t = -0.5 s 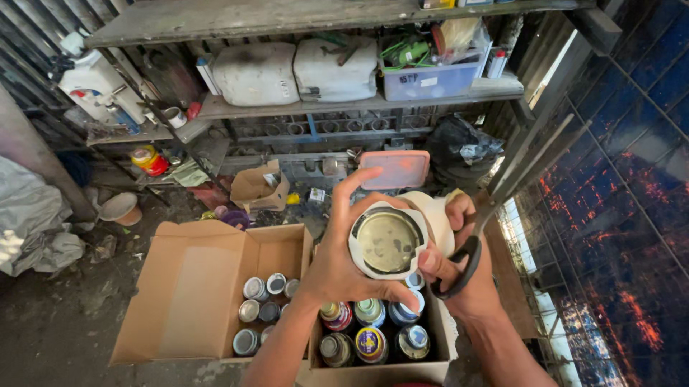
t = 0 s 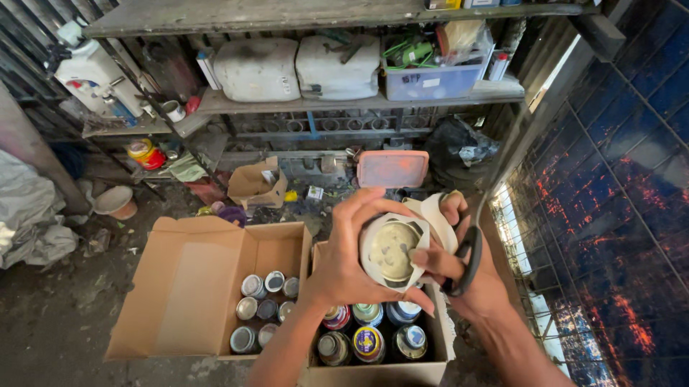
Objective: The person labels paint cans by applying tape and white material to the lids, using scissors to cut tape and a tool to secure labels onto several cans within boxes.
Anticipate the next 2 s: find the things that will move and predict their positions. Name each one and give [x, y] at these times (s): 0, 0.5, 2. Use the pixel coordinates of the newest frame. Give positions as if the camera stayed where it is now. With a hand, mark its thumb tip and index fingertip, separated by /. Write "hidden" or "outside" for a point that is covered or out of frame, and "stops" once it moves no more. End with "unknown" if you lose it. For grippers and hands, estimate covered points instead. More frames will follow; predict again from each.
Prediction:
small paint can with taped rim: [394, 252] [380, 251] [413, 288]
roll of masking tape: [436, 221] [428, 219] [445, 244]
black-handled scissors: [476, 226] [464, 213] [482, 229]
left hand: [429, 307]/[373, 188] [406, 314]/[360, 190] [431, 343]/[398, 234]
right hand: [418, 255]/[449, 220] [427, 244]/[440, 217] [430, 274]/[460, 246]

